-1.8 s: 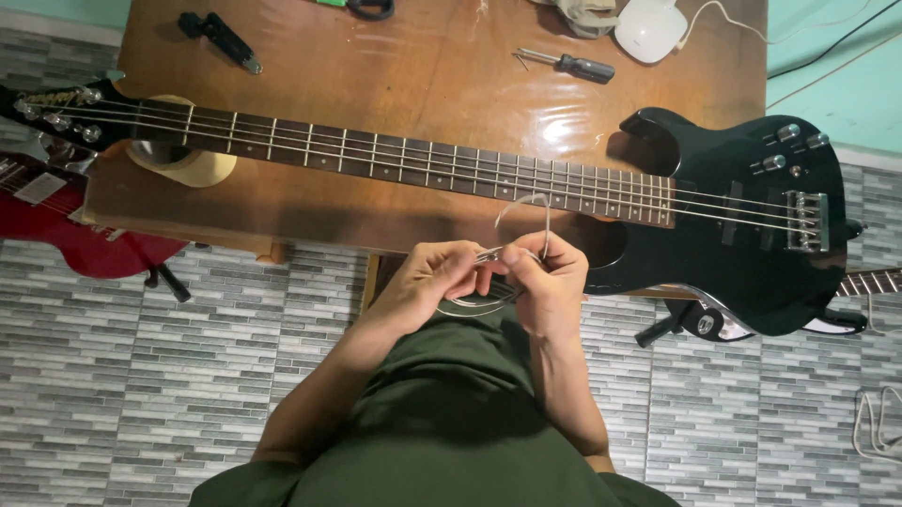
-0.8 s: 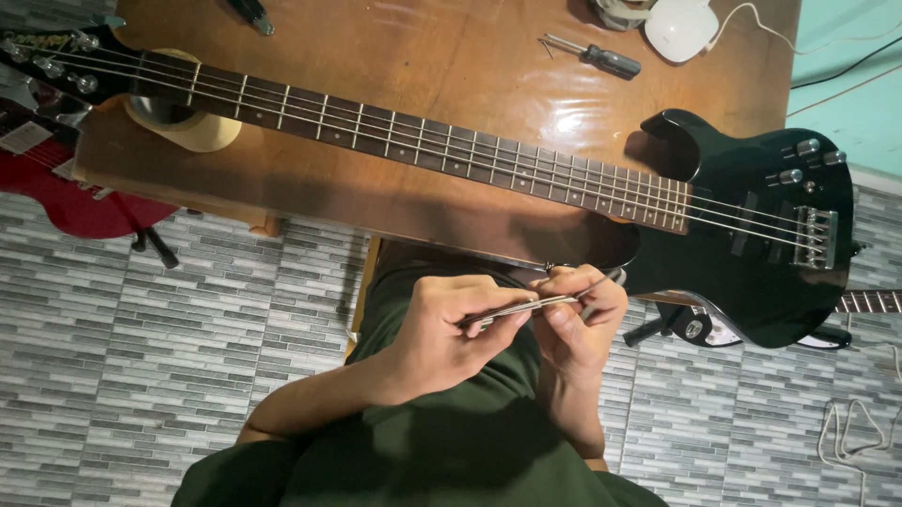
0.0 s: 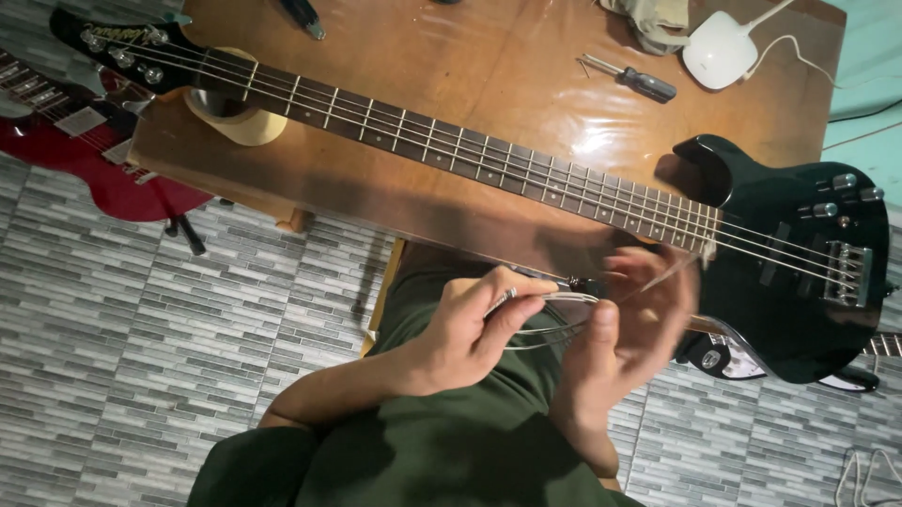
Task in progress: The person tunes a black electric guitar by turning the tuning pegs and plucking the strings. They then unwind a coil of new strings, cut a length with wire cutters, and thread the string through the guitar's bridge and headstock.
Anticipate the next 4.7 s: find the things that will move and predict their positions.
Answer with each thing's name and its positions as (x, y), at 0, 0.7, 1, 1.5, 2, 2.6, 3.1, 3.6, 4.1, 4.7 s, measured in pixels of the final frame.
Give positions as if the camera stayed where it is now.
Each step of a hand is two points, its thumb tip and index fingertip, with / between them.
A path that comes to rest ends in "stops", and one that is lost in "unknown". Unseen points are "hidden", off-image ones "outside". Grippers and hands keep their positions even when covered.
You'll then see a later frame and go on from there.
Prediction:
coiled metal bass string: (547, 310) (543, 343) (551, 338) (528, 361) (521, 365) (521, 346) (526, 322) (548, 264) (535, 246) (536, 317)
left hand: (534, 303)/(550, 289) (532, 353)/(533, 345) (526, 344)/(529, 345) (536, 359)/(538, 351) (530, 362)/(507, 368) (535, 344)/(515, 352) (531, 275)/(546, 274) (489, 260)/(517, 236) (480, 250)/(504, 251) (509, 254)/(542, 236)
right hand: (601, 298)/(674, 253) (516, 357)/(531, 333) (523, 358)/(533, 339) (531, 375)/(529, 354) (534, 378)/(521, 353) (549, 338)/(545, 306) (675, 306)/(623, 264) (620, 258)/(594, 250) (598, 232)/(573, 227) (516, 275)/(512, 275)

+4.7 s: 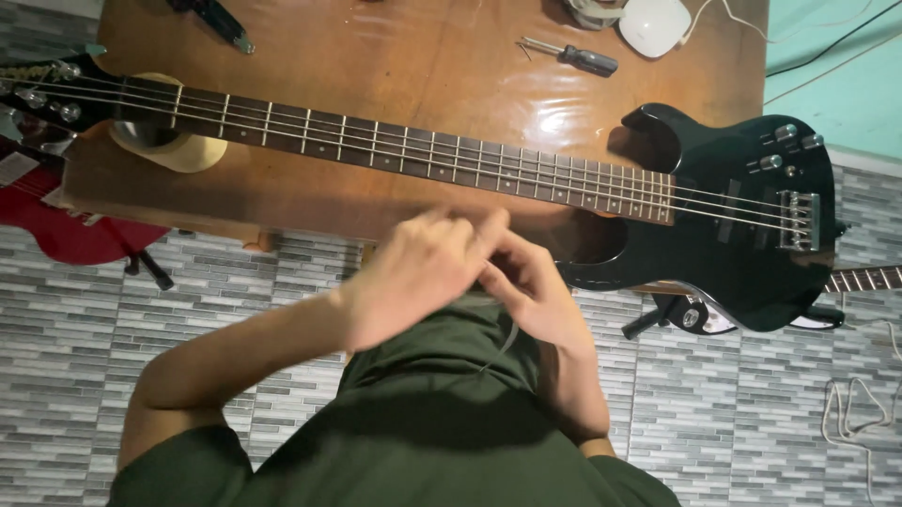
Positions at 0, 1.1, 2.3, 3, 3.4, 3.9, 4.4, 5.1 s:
coiled metal bass string: (500, 303) (384, 226) (483, 266) (483, 241) (490, 234) (476, 241) (460, 244) (465, 263)
left hand: (466, 243)/(496, 221) (280, 189)/(288, 229) (462, 256)/(460, 230) (443, 210)/(437, 203) (456, 211)/(451, 200) (447, 221)/(442, 200) (457, 223)/(445, 185) (442, 246)/(439, 223)
right hand: (475, 264)/(472, 264) (551, 354)/(555, 361) (533, 273)/(518, 259) (537, 259)/(526, 250) (541, 239)/(532, 232) (528, 229)/(512, 216) (496, 239)/(480, 232) (517, 236)/(500, 240)

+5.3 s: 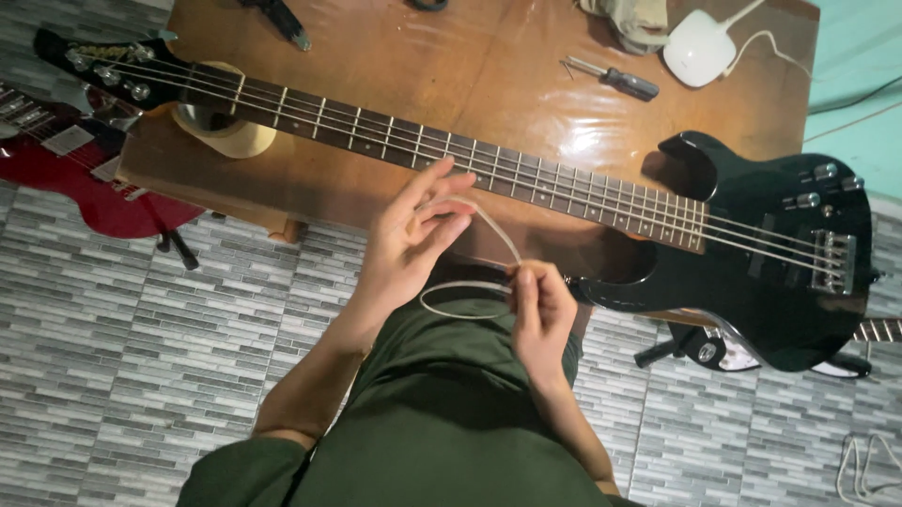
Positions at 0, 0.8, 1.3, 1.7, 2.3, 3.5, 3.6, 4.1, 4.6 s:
coiled metal bass string: (482, 268) (489, 283) (496, 289) (488, 296) (502, 298) (510, 324) (510, 325) (489, 289) (489, 292)
left hand: (468, 221)/(453, 161) (498, 277)/(502, 258) (488, 279)/(487, 262) (479, 271)/(491, 265) (487, 297)/(490, 282) (483, 308)/(493, 313) (480, 308)/(495, 313) (473, 271)/(482, 263) (472, 275)/(481, 264)
right hand: (526, 269)/(508, 273) (518, 286)/(495, 284) (541, 297)/(517, 290) (532, 298)/(506, 292) (552, 305)/(531, 293) (551, 321)/(531, 311) (552, 322)/(530, 311) (537, 296)/(514, 286) (533, 298)/(508, 289)

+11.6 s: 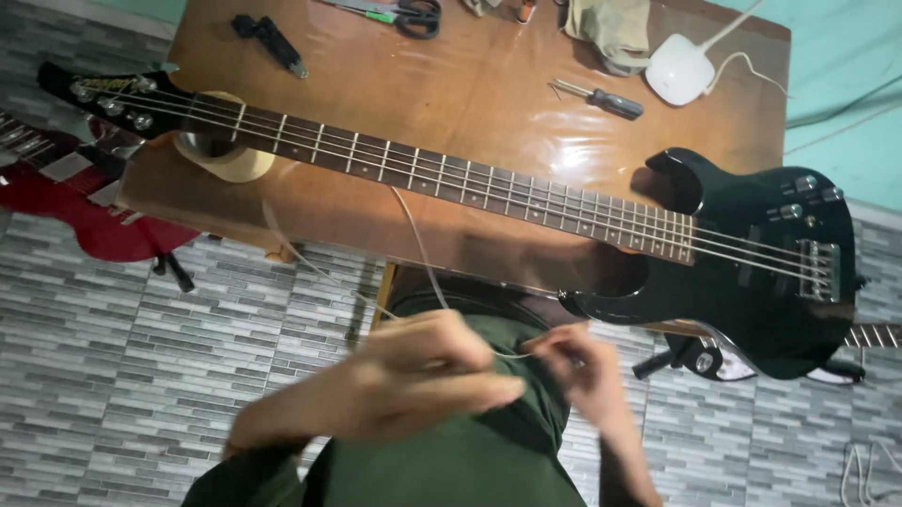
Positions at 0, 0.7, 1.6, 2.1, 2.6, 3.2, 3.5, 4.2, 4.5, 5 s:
coiled metal bass string: (440, 303) (390, 284) hidden hidden hidden hidden hidden (530, 324) (444, 281) (420, 288)
black string cutter and winder: (273, 42) (273, 42) (307, 43) (438, 70) (563, 290) (575, 287) (593, 286) (573, 333) (557, 341) (544, 365)
left hand: (475, 400)/(506, 394) (500, 311)/(507, 308) (467, 358)/(478, 352) (452, 300)/(457, 302) (532, 302)/(520, 291) (530, 295)/(518, 296) (529, 302)/(521, 304) (523, 324)/(530, 322) (526, 338)/(529, 335) (543, 354)/(533, 347)
right hand: (542, 350)/(544, 349) (512, 192)/(518, 194) (338, 69)/(358, 58) (464, 88)/(483, 101) (550, 292)/(543, 280) (544, 298)/(573, 237) (518, 306)/(599, 234) (534, 380)/(544, 278) (542, 399)/(528, 296) (590, 427)/(532, 333)

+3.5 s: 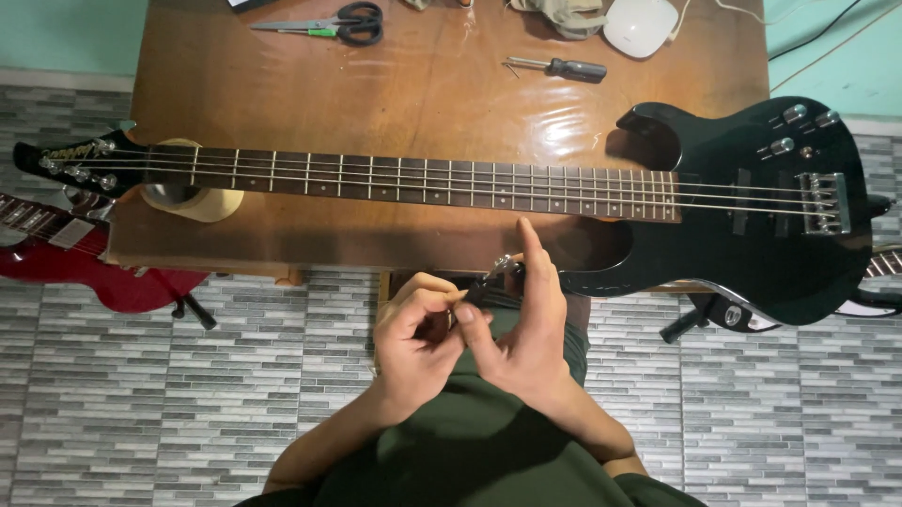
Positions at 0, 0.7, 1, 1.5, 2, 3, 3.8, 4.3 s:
coiled metal bass string: hidden (459, 327) (367, 298) (347, 308) (350, 311) (339, 313) (350, 314) (356, 313)
black string cutter and winder: (483, 286) (461, 338) (447, 349) (441, 374) (434, 370) (424, 360) (402, 339) (419, 326)
left hand: (474, 301)/(465, 304) (453, 327)/(456, 325) (454, 342)/(452, 340) (471, 356)/(450, 352) (473, 353)/(450, 353) (452, 346)/(445, 354) (461, 365)/(452, 372) (467, 353)/(460, 356)
right hand: (460, 307)/(529, 221) (471, 382)/(477, 275) (480, 400)/(463, 297) (531, 422)/(471, 333) (526, 414)/(467, 336) (503, 393)/(465, 328) (466, 385)/(454, 319) (469, 348)/(468, 323)

